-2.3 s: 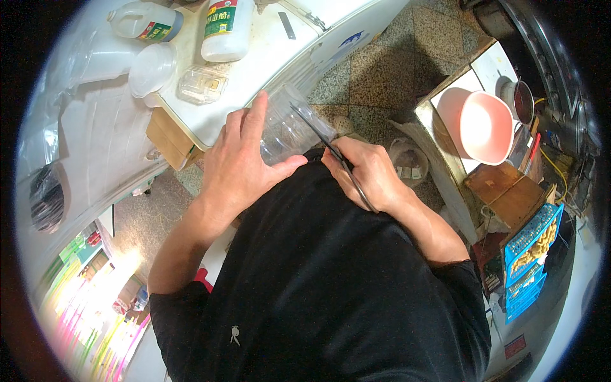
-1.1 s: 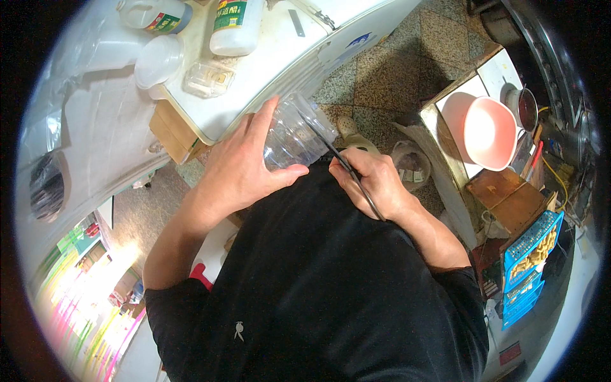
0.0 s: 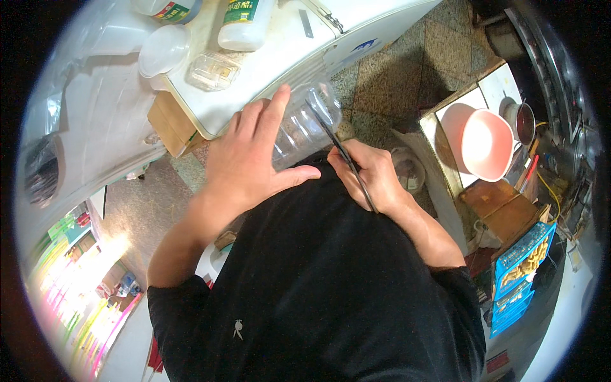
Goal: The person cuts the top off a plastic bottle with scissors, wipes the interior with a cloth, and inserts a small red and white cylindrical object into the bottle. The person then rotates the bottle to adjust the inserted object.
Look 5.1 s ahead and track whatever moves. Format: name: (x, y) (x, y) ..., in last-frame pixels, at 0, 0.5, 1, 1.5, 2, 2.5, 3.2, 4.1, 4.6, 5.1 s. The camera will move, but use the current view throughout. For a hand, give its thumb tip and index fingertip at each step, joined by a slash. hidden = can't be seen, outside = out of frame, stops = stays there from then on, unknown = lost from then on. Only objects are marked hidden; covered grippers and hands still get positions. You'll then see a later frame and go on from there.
clear plastic bottle with neck: (289, 134) (285, 140) (293, 141) (298, 132) (299, 133) (288, 135) (285, 135) (287, 136) (287, 127) (284, 121)
black scissors: (344, 154) (346, 158) (352, 157) (357, 152) (359, 154) (353, 147) (346, 152) (345, 155) (343, 151) (342, 147)
left hand: (304, 163)/(282, 86) (296, 156)/(282, 99) (297, 167)/(280, 94) (301, 156)/(280, 93) (304, 164)/(284, 88) (304, 122)/(291, 114) (298, 126)/(288, 108) (302, 152)/(272, 99) (302, 156)/(268, 89) (299, 152)/(268, 76)

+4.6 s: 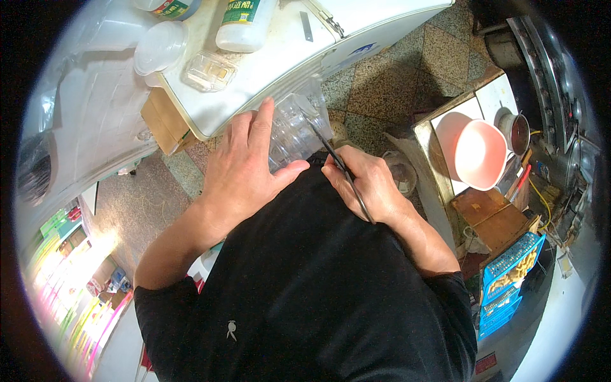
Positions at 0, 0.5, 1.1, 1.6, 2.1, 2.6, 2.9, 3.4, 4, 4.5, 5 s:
clear plastic bottle with neck: (284, 137) (282, 131) (282, 136) (280, 134) (283, 145) (284, 149) (284, 150) (279, 147) (278, 143) stops
left hand: (298, 166)/(267, 97) (296, 162)/(267, 84) (289, 171)/(271, 91) (292, 168)/(271, 88) (279, 157)/(269, 90) (293, 184)/(272, 106) (292, 185)/(268, 107) (284, 172)/(263, 105) (288, 175)/(260, 98) (293, 177)/(256, 98) (290, 172)/(256, 94)

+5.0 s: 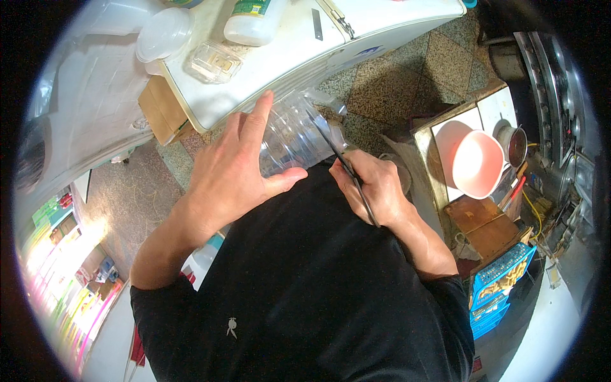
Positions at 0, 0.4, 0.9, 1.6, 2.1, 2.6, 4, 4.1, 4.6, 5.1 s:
clear plastic bottle with neck: (284, 139) (281, 134) (274, 139) (274, 140) (231, 122) (194, 92) (170, 97) (180, 103) (211, 98) (201, 71)
black scissors: (346, 166) (343, 163) (340, 168) (332, 162) (280, 127) (231, 88) (439, 17) (436, 12) outside (426, 3)
thin clear plastic strip: hidden (335, 112) (329, 104) (323, 115) (270, 80) hidden (209, 5) stops
left hand: (296, 173)/(267, 91) (295, 168)/(268, 89) (292, 167)/(264, 98) (292, 169)/(259, 98) (253, 144)/(206, 87) (210, 109)/(172, 68) (177, 109)/(139, 91) (189, 105)/(148, 91) (225, 86)/(173, 88) (246, 82)/(158, 69)
right hand: (335, 172)/(342, 168) (332, 169)/(341, 167) (332, 174)/(335, 166) (322, 168)/(336, 168) (277, 136)/(286, 130) (227, 96)/(242, 95) (421, 13)/(440, 23) (418, 10)/(438, 17) outside/(430, 1) (423, 1)/(430, 0)

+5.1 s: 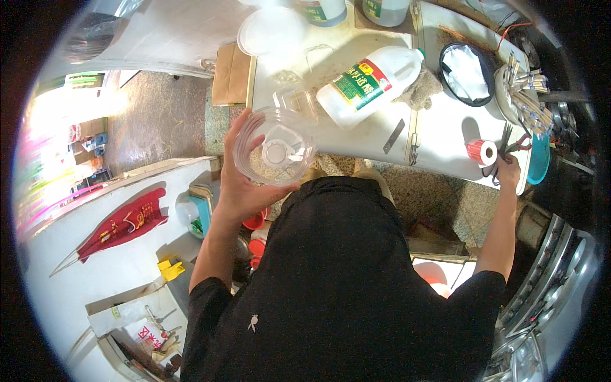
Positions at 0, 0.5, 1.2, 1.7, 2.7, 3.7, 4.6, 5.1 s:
clear plastic bottle with neck: (275, 147) (268, 146) (317, 131) (304, 133) (291, 151) (439, 136) (444, 123) (444, 123)
red and white label roll: (482, 153) (482, 153) (390, 155) (353, 155) (473, 133) stops
clear plastic bottle base: (294, 100) (294, 100) (294, 100) (294, 100) (294, 100) (294, 100) (299, 103) (264, 114)
thin clear plastic strip: (284, 76) (284, 76) (284, 76) (284, 76) (284, 76) (284, 76) (284, 76) (294, 67)
left hand: (300, 185)/(244, 109) (293, 183)/(239, 113) (311, 147)/(303, 96) (315, 149)/(332, 118) (299, 180)/(264, 122) (420, 188)/(416, 151) (303, 93)/(284, 91) (246, 101)/(269, 109)
right hand: (499, 156)/(506, 157) (467, 158)/(504, 160) (390, 159)/(398, 119) (343, 155)/(350, 129) (456, 126)/(486, 130) (424, 147)/(453, 143) (338, 57)/(338, 37) (333, 59)/(336, 58)

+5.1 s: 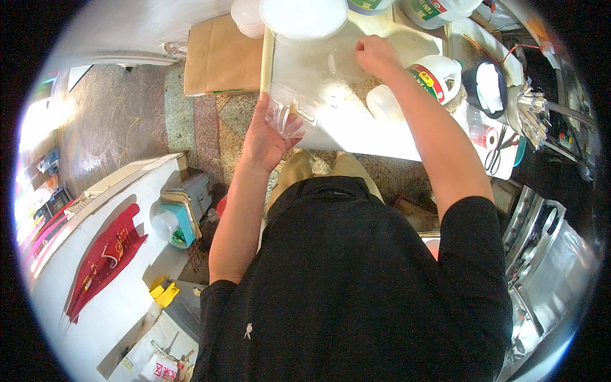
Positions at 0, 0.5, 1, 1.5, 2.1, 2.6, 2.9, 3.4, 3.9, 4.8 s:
clear plastic bottle base: (291, 113) (313, 94) (340, 107) (421, 204) (362, 298) (362, 299) (357, 297) (357, 299) (388, 271) (405, 180)
white jug with green cap: (420, 86) (420, 86) (420, 86) (420, 86) (420, 86) (420, 86) (420, 86) (420, 86) (420, 86) (388, 102)
thin clear plastic strip: (344, 61) (340, 79) hidden hidden hidden hidden hidden hidden hidden hidden
left hand: (262, 95)/(284, 103) (283, 81)/(305, 88) (296, 93)/(334, 99) (390, 168)/(392, 206) (330, 194)/(324, 186) (324, 209)/(321, 202) (334, 205)/(330, 195) (414, 95)/(405, 44) (395, 98)/(378, 46) (430, 90)/(433, 66)
right hand: (359, 50)/(360, 48) (355, 88)/(351, 79) (385, 135)/(412, 96) (390, 218)/(420, 217) (355, 290)/(363, 292) (355, 291)/(361, 290) (353, 288)/(359, 288) (352, 292)/(360, 294) (376, 265)/(390, 267) (383, 187)/(403, 181)

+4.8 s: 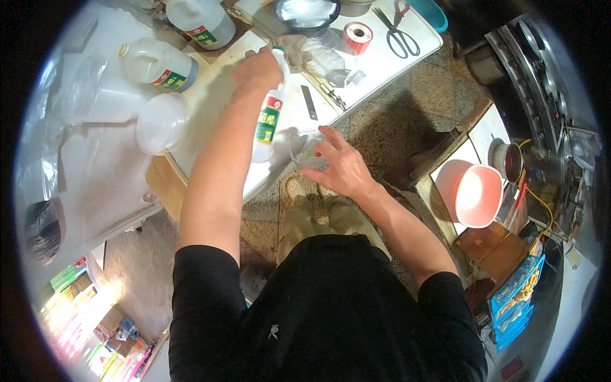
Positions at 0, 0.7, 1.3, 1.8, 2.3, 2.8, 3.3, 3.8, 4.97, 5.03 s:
clear plastic bottle base: (311, 152) (230, 206) (137, 295) (124, 287) (114, 301) (99, 298) (97, 310) (101, 320) (108, 339) (108, 338)
white jug with green cap: (269, 110) (144, 250) (152, 308) (140, 303) (130, 312) (115, 315) (115, 322) (121, 328) (123, 350) (122, 351)
left hand: (276, 70)/(261, 54) (105, 269)/(92, 268) (142, 309)/(129, 308) (133, 299)/(123, 297) (126, 316)/(126, 319) (115, 321)/(114, 323) (118, 332)/(120, 335) (124, 337)/(127, 341) (125, 354)/(127, 357) (124, 355)/(126, 358)
right hand: (308, 174)/(320, 153) (246, 230)/(217, 171) (141, 298)/(123, 284) (128, 290)/(122, 288) (113, 305)/(114, 301) (99, 299)/(98, 296) (97, 312)/(95, 309) (101, 322)/(100, 318) (109, 340)/(107, 337) (109, 340)/(106, 336)

